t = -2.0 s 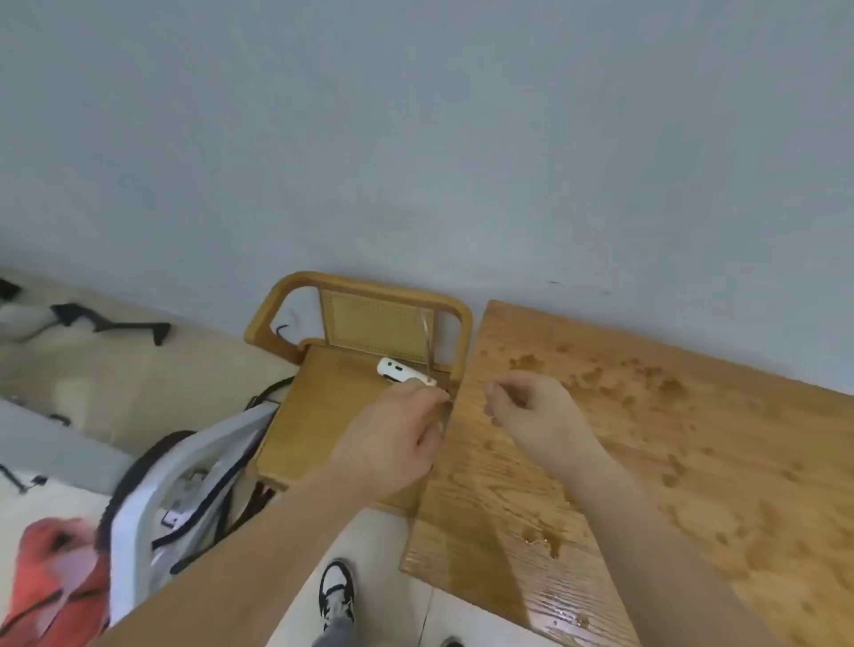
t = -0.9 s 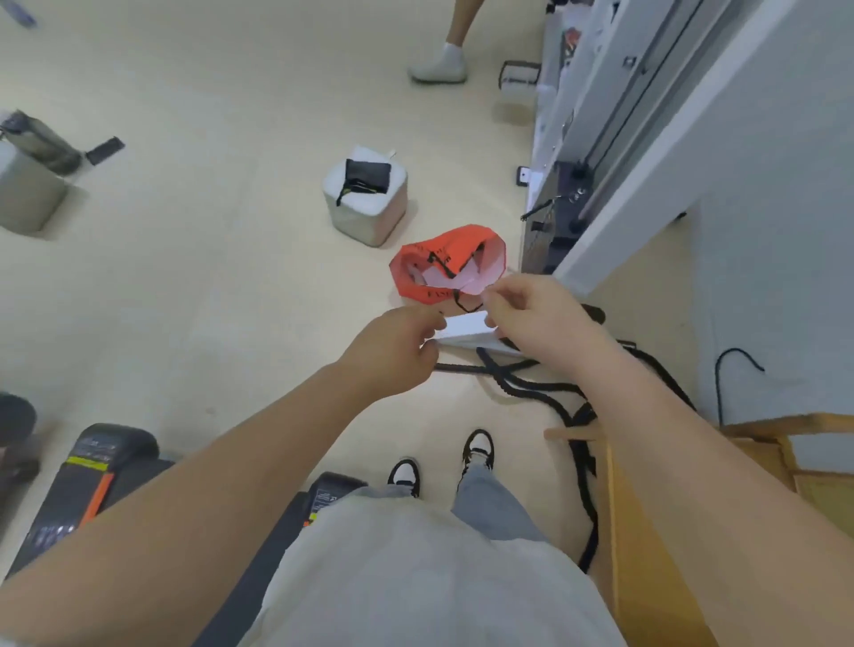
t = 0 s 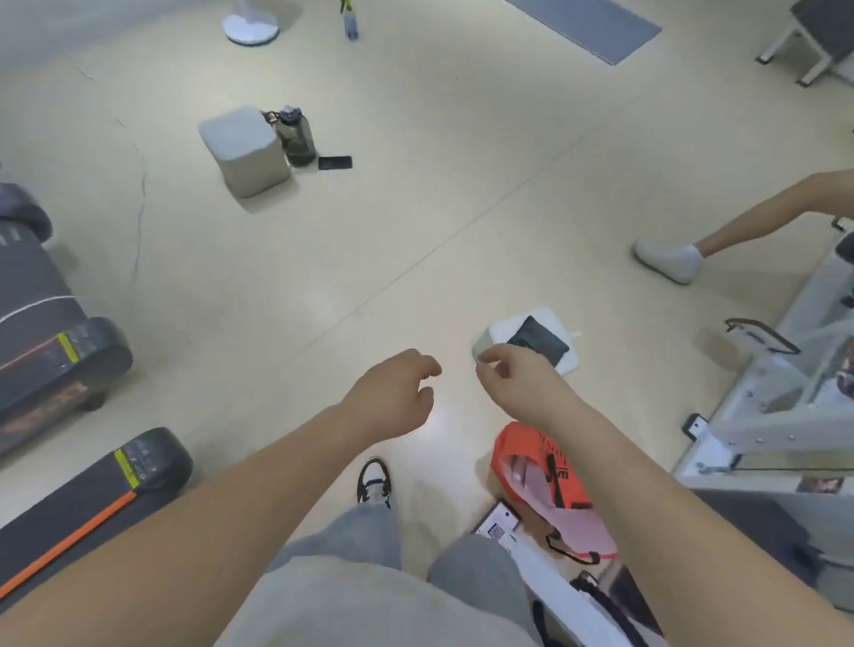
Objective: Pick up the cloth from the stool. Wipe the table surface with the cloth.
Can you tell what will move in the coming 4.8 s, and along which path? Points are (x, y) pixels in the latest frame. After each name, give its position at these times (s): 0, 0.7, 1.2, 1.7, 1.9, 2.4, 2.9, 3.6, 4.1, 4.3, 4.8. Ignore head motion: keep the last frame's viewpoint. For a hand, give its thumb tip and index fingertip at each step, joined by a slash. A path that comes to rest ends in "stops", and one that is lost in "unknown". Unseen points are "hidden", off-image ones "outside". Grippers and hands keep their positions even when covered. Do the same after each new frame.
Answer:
dark gray and green cloth: (539, 340) (539, 340) (530, 342) (481, 247) (421, 174) (204, 236) outside outside hidden hidden hidden
left hand: (426, 386)/(437, 370) (496, 287)/(503, 281) (484, 314)/(493, 312) (467, 262)/(475, 258) (439, 213)/(446, 205) (241, 280)/(223, 269) outside unknown
right hand: (482, 363)/(478, 360) (537, 284)/(537, 284) (528, 323)/(536, 319) (483, 241)/(487, 244) (437, 172)/(440, 177) (187, 205)/(216, 198) outside unknown

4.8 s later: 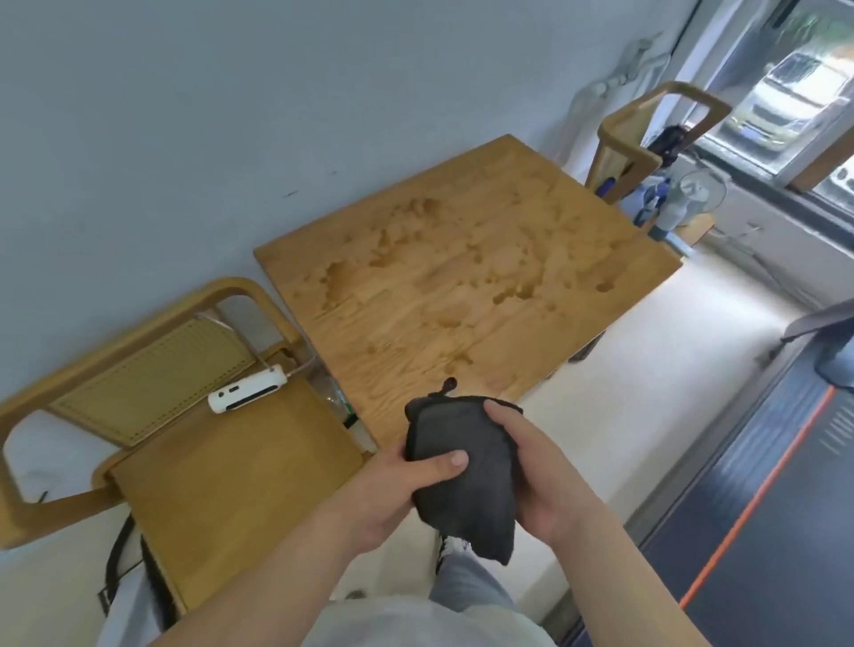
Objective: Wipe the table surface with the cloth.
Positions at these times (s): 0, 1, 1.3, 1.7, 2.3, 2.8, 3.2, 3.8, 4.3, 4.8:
dark gray and green cloth: (464, 470) (402, 372) (416, 395) (444, 424) (426, 396) (447, 355) (469, 333) (484, 358) (421, 338) (359, 331)
left hand: (471, 456)/(466, 428) (455, 393)/(437, 394) (398, 398)/(392, 369) (458, 452)/(458, 411) (434, 422)/(430, 396) (466, 381)/(468, 351) (486, 362)/(496, 328) (475, 382)/(494, 364) (424, 360)/(433, 337) (376, 351)/(375, 324)
right hand: (484, 407)/(453, 418) (460, 359)/(447, 389) (482, 373)/(477, 387) (506, 399)/(533, 354) (525, 385)/(529, 356) (532, 384)/(540, 330) (530, 383)/(541, 327) (532, 378)/(543, 321) (487, 386)/(488, 325) (451, 393)/(461, 319)

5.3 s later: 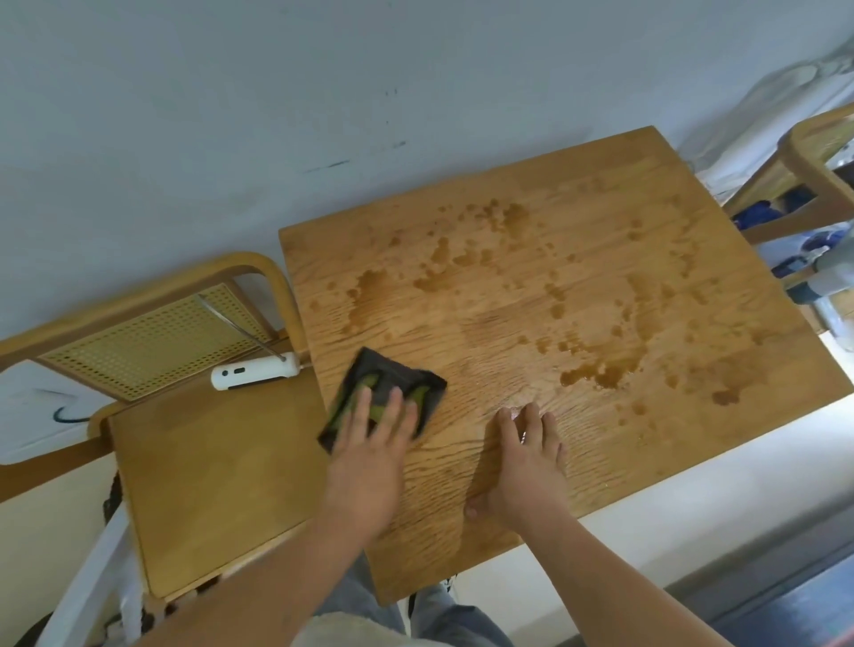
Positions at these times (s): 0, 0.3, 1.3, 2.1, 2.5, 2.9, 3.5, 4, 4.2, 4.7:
dark gray and green cloth: (383, 402) (408, 398) (491, 368) (561, 457) (496, 494) (415, 449) (344, 341) (344, 294) (345, 314) (365, 276)
left hand: (398, 456)/(412, 399) (404, 438)/(426, 395) (494, 403)/(512, 366) (543, 491)/(589, 472) (468, 536)/(507, 514) (399, 520)/(442, 476) (327, 377)/(361, 352) (340, 327)/(364, 300) (311, 321)/(347, 319) (336, 296)/(363, 284)
right hand: (468, 503)/(510, 401) (465, 502)/(510, 398) (550, 497)/(580, 425) (637, 504)/(632, 475) (591, 473)/(580, 517) (475, 439)/(485, 397) (400, 387)/(424, 324) (392, 391)/(451, 318) stops

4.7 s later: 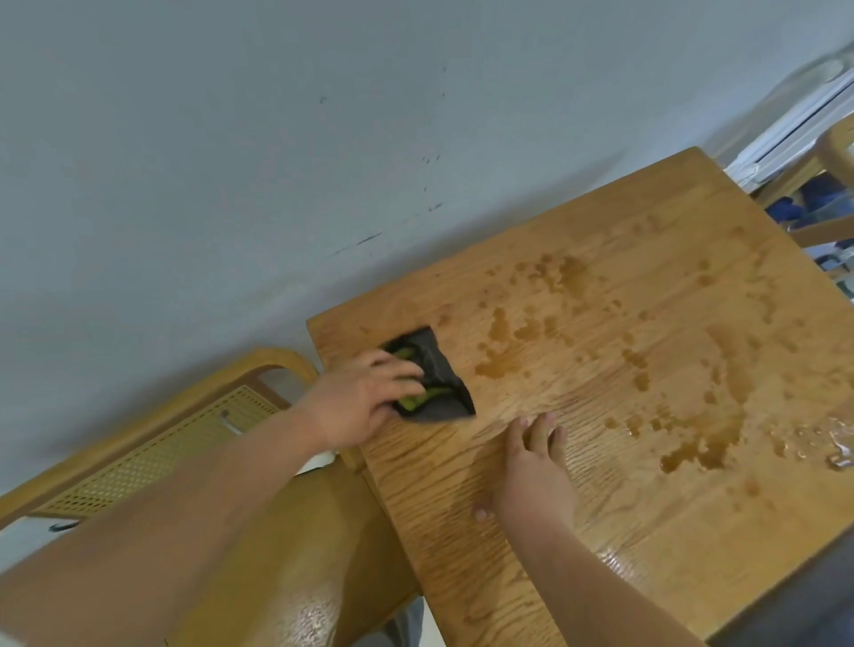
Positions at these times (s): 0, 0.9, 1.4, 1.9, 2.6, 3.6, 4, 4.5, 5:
dark gray and green cloth: (424, 378) (425, 377) (438, 383) (446, 379) (438, 340) (499, 317) (465, 306) (410, 363) (398, 372)
left hand: (394, 406)/(424, 387) (397, 413)/(429, 387) (424, 420)/(445, 387) (432, 421)/(452, 375) (463, 372)/(444, 333) (516, 354)/(507, 311) (488, 336)/(477, 300) (434, 394)/(419, 358) (405, 415)/(412, 374)
right hand: (482, 509)/(529, 409) (482, 511)/(529, 410) (482, 511)/(529, 410) (482, 506)/(530, 409) (536, 481)/(556, 368) (537, 477)/(555, 368) (536, 476)/(556, 365) (530, 485)/(553, 370) (455, 449)/(467, 339)

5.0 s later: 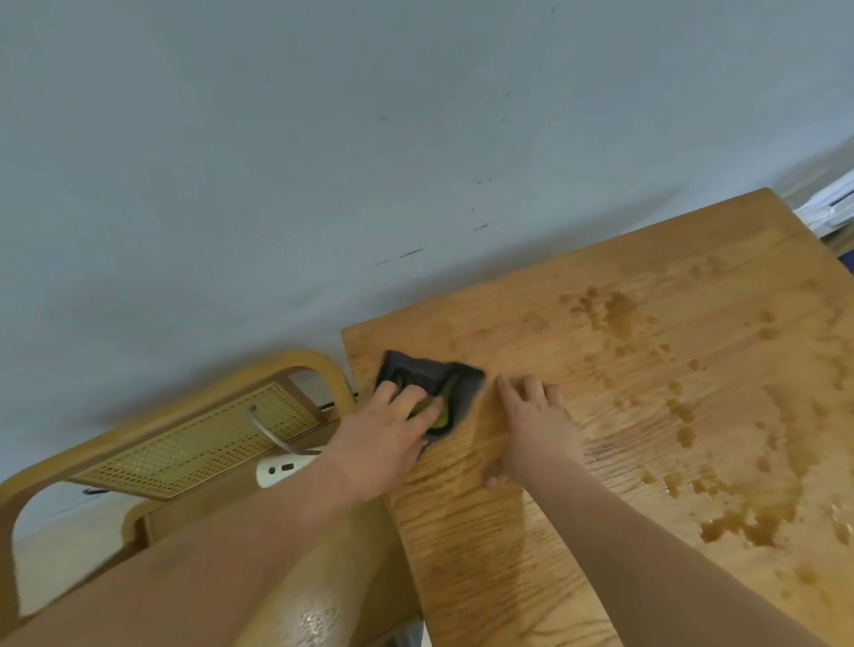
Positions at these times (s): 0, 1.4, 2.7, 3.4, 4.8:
dark gray and green cloth: (427, 394) (380, 300) (611, 506) (701, 580) (820, 621)
left hand: (428, 439)/(440, 397) (388, 326)/(383, 298) (611, 554)/(619, 501) (761, 636)/(709, 566) outside/(814, 602)
right hand: (476, 481)/(500, 368) (476, 480)/(501, 368) (698, 623)/(698, 566) outside outside

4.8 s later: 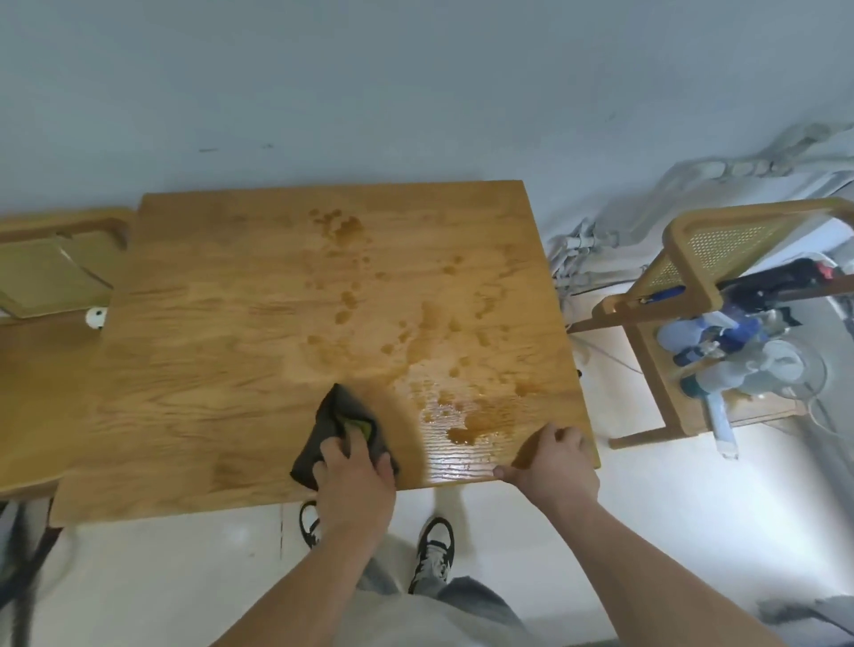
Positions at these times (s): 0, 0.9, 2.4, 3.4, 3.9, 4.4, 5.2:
dark gray and green cloth: (342, 435) (436, 398) (561, 414) (283, 454) (415, 422) (368, 404) (291, 355)
left hand: (381, 452)/(353, 429) (465, 426)/(447, 393) (551, 442)/(570, 408) (319, 465)/(291, 447) (437, 445)/(428, 415) (274, 401)/(278, 370) (236, 380)/(230, 311)
right hand: (490, 466)/(553, 427) (537, 470)/(568, 412) (637, 472)/(625, 459) (445, 438)/(436, 409) (447, 437)/(444, 409) (365, 412)/(378, 391) (283, 380)/(301, 362)

